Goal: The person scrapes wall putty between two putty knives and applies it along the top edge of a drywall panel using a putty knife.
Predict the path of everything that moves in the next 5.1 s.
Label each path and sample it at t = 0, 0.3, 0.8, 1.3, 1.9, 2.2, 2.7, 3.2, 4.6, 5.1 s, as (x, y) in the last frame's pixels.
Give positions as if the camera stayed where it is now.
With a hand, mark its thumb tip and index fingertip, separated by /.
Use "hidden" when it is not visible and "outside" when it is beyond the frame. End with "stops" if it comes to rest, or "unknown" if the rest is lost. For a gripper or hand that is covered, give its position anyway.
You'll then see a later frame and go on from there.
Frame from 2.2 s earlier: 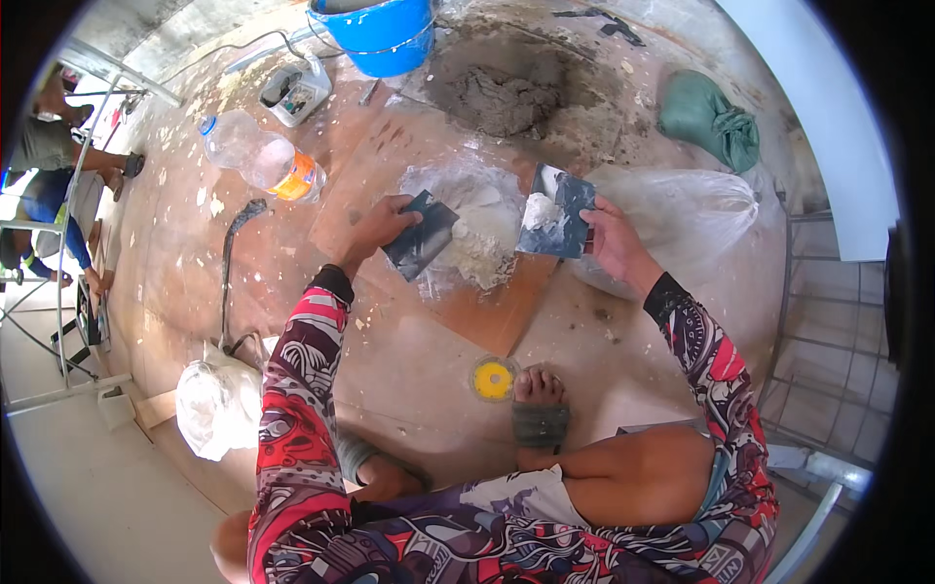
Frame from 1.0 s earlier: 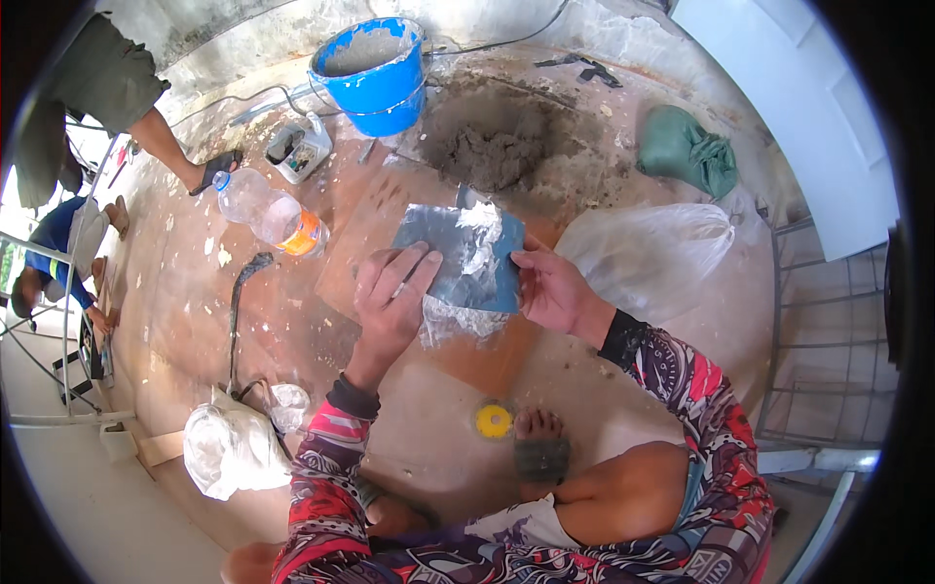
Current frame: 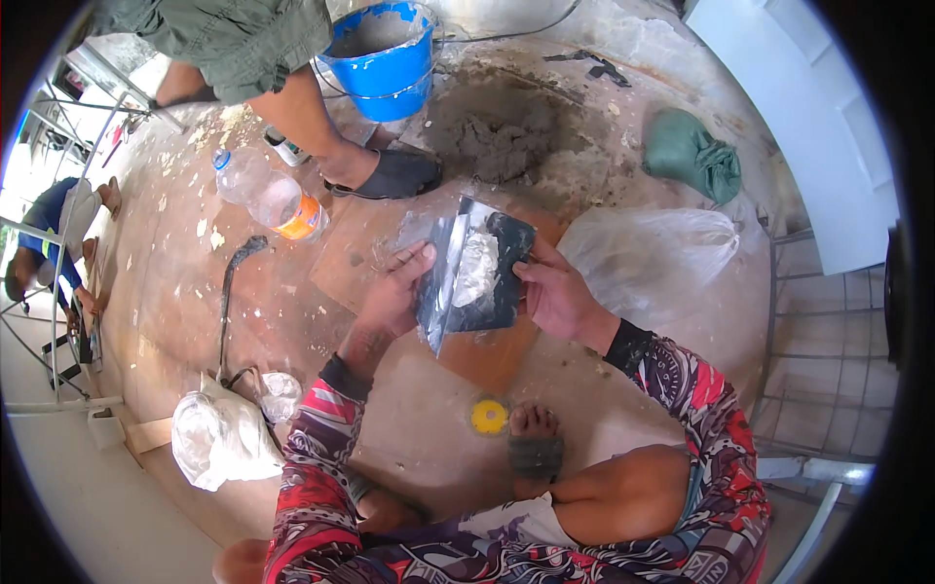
dark steel putty knife: (441, 277) (411, 270) (453, 306) (387, 217) (308, 317) (291, 291) (827, 203) hidden hidden hidden
blue steel putty knife: (492, 267) (504, 260) (507, 246) (528, 196) (714, 200) hidden hidden hidden hidden hidden
left hand: (429, 248)/(443, 241) (390, 259)/(399, 258) (450, 327)/(449, 318) (358, 223)/(367, 218) (287, 276)/(315, 273) (246, 312)/(289, 302) (821, 184)/(799, 165) unknown
right hand: (517, 266)/(500, 237) (538, 264)/(521, 231) (539, 250)/(531, 226) (566, 196)/(553, 174) (768, 241)/(724, 210) unknown

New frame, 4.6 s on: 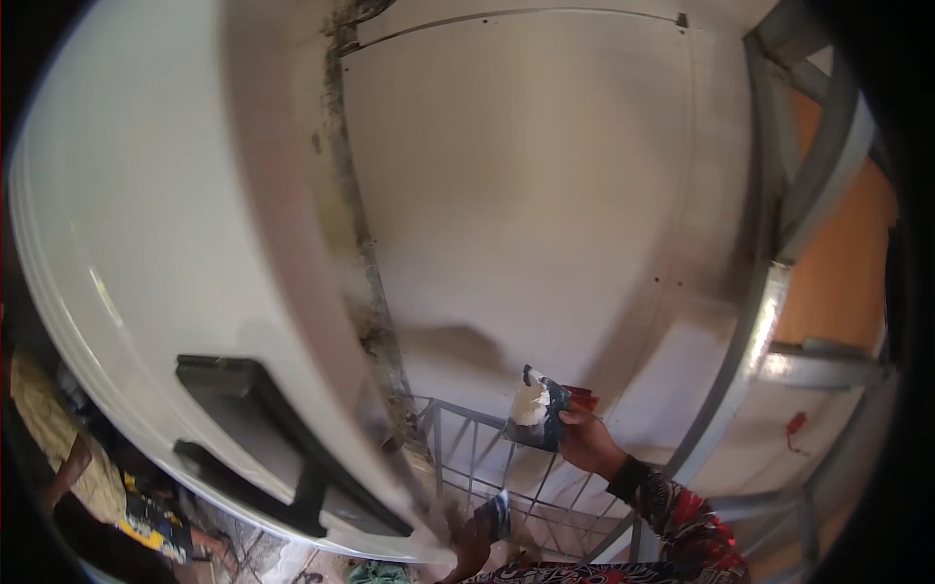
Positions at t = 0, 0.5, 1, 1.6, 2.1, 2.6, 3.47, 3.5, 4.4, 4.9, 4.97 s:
dark steel putty knife: (494, 517) (468, 547) (455, 553) (429, 428) (417, 471) (380, 446) (440, 444) (439, 444) (452, 400) (459, 413) (460, 416)
blue steel putty knife: (536, 409) (501, 416) (506, 434) (497, 429) (439, 438) (449, 440) (463, 419) (458, 421) (476, 404) (488, 404) (489, 405)
white paneled door: (168, 292) (95, 501) (185, 578) (251, 420) stops
left hand: (488, 523)/(475, 515) (469, 554)/(450, 554) (450, 562)/(450, 569) (423, 438)/(424, 437) (420, 475)/(416, 482) (363, 444)/(370, 443) (428, 449)/(434, 447) (428, 448)/(434, 447) (437, 409)/(441, 392) (431, 436)/(448, 408) (432, 440)/(448, 411)
right hand: (560, 414)/(545, 397) (524, 411)/(502, 403) (526, 425)/(510, 421) (516, 426)/(507, 421) (456, 433)/(448, 430) (464, 432)/(455, 428) (473, 430)/(467, 422) (472, 435)/(464, 423) (486, 415)/(479, 412) (497, 416)/(493, 408) (498, 417)/(494, 407)

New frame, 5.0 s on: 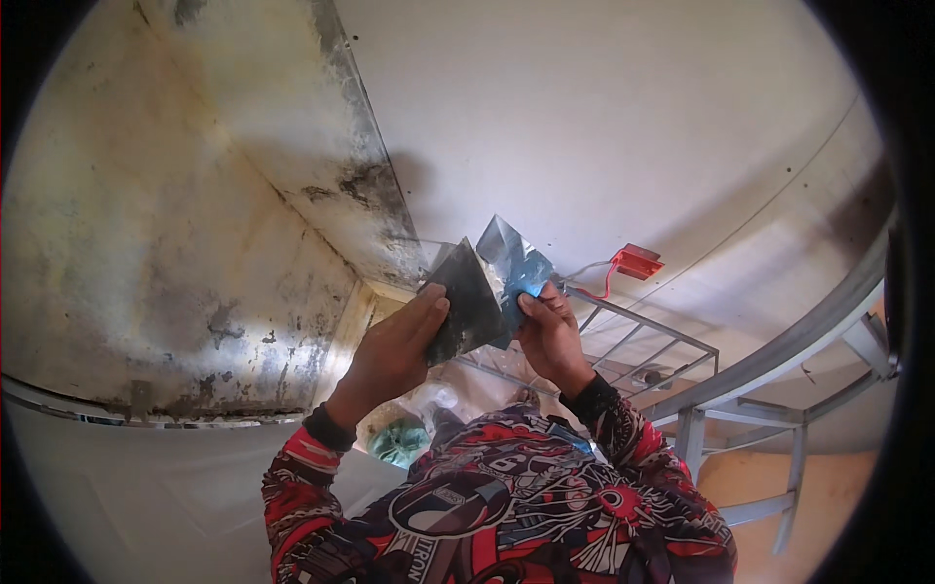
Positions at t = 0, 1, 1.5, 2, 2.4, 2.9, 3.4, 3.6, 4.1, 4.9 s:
dark steel putty knife: (463, 301) (452, 254) (417, 268) (404, 302) (382, 266) (426, 248) (455, 269) (457, 281) (359, 44) hidden
blue steel putty knife: (511, 272) (529, 279) (525, 271) (516, 260) (534, 266) (536, 259) (560, 266) (559, 260) (579, 274) (621, 294)
left hand: (415, 338)/(443, 299) (430, 270)/(441, 254) (402, 301)/(405, 290) (405, 322)/(410, 298) (377, 272)/(379, 260) (384, 257)/(419, 236) (407, 263)/(464, 257) (417, 279)/(469, 276) (339, 54)/(360, 46) unknown
right hand: (525, 298)/(520, 279) (550, 290)/(525, 280) (549, 281)/(536, 272) (545, 277)/(542, 267) (557, 288)/(556, 269) (534, 304)/(550, 277) (575, 293)/(573, 265) (574, 291)/(570, 268) (592, 310)/(598, 283) (630, 327)/(635, 308)

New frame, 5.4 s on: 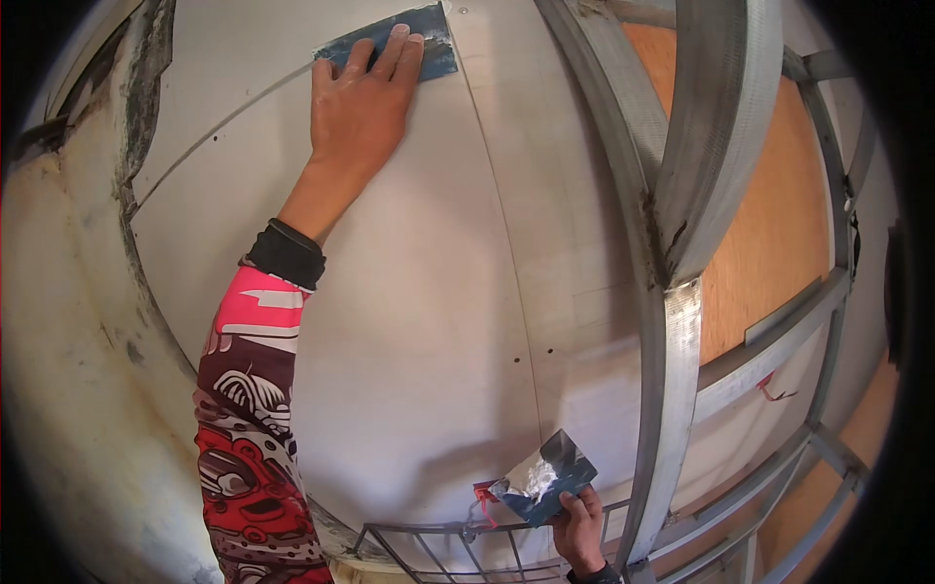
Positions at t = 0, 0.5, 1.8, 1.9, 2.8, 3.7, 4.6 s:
dark steel putty knife: (392, 47) (408, 12) (385, 41) (386, 53) (439, 24) (432, 4) (344, 85)
left hand: (383, 76)/(418, 36) (357, 42)/(405, 2) (366, 77)/(395, 39) (379, 86)/(401, 48) (415, 64)/(420, 46) (408, 8)/outside (282, 100)/(340, 70)

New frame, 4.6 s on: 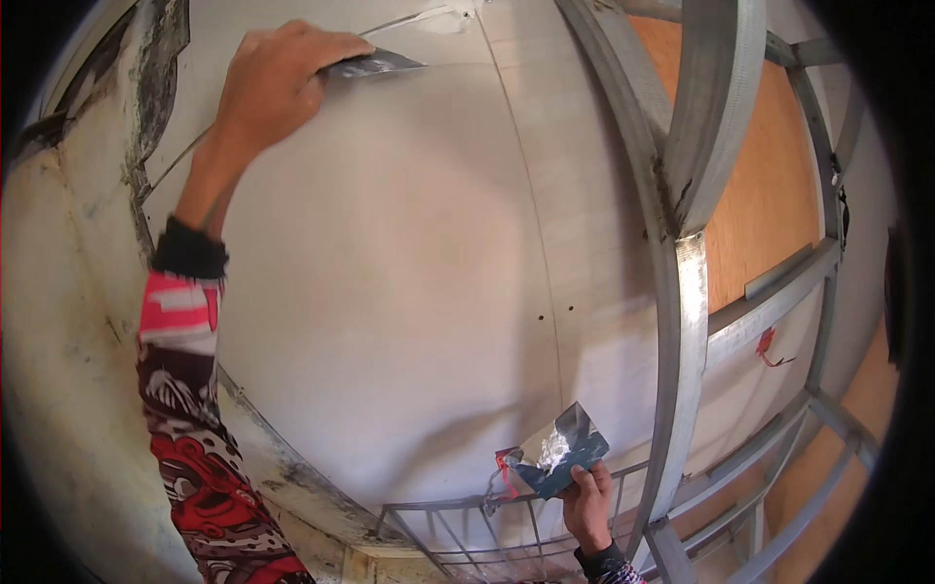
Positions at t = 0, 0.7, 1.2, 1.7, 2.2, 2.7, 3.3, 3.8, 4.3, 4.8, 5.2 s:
dark steel putty knife: (365, 63) (463, 27) (429, 32) (370, 73) (495, 424) (507, 470) (501, 494) (441, 120) (456, 64) (465, 50) (501, 41)
blue steel putty knife: (558, 450) (559, 451) (560, 447) (556, 449) (558, 445) (564, 448) (570, 449) (584, 455) (588, 443) (581, 445) (578, 446)
left hand: (305, 76)/(363, 49) (417, 21)/(468, 12) (392, 29)/(434, 18) (319, 61)/(372, 45) (479, 437)/(483, 434) (478, 479)/(512, 461) (479, 498)/(495, 490) (397, 161)/(422, 126) (448, 84)/(470, 56) (422, 77)/(461, 49) (464, 31)/(498, 28)
right hand: (577, 467)/(575, 453) (576, 469)/(573, 454) (577, 467)/(576, 454) (576, 466)/(574, 451) (578, 462)/(573, 445) (578, 458)/(571, 449) (581, 462)/(576, 455) (600, 469)/(595, 456) (607, 455)/(599, 442) (600, 454)/(593, 442) (597, 457)/(589, 443)

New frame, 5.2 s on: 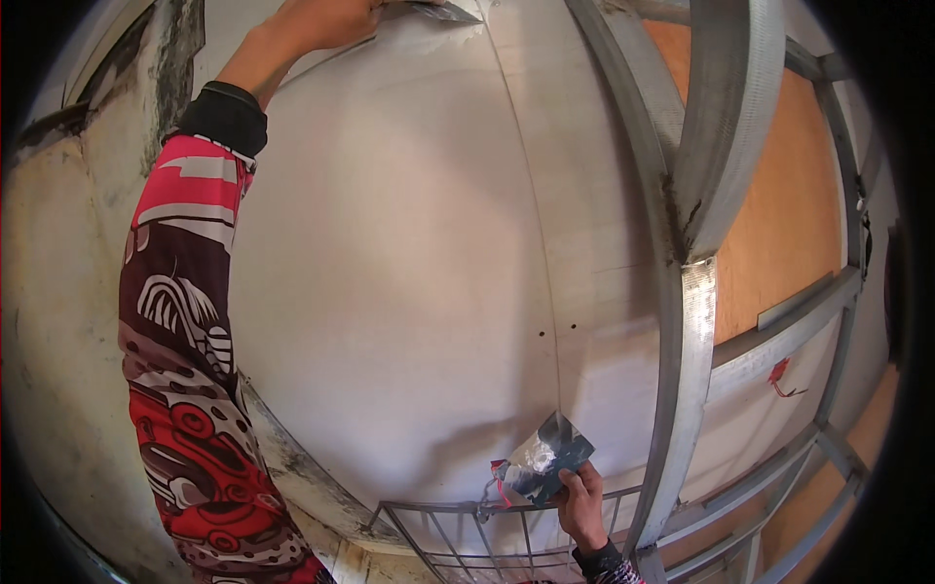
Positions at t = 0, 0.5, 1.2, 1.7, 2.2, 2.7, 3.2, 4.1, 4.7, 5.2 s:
dark steel putty knife: (435, 12) (394, 47) (351, 46) (350, 53) (352, 38) (301, 82) (325, 78) (330, 76) (403, 4) outside
left hand: (389, 8)/outside (350, 39)/(392, 30) (332, 78)/(356, 37) (321, 82)/(343, 47) (315, 37)/(361, 16) (260, 99)/(291, 74) (316, 109)/(325, 74) (318, 97)/(338, 60) (347, 5)/outside outside

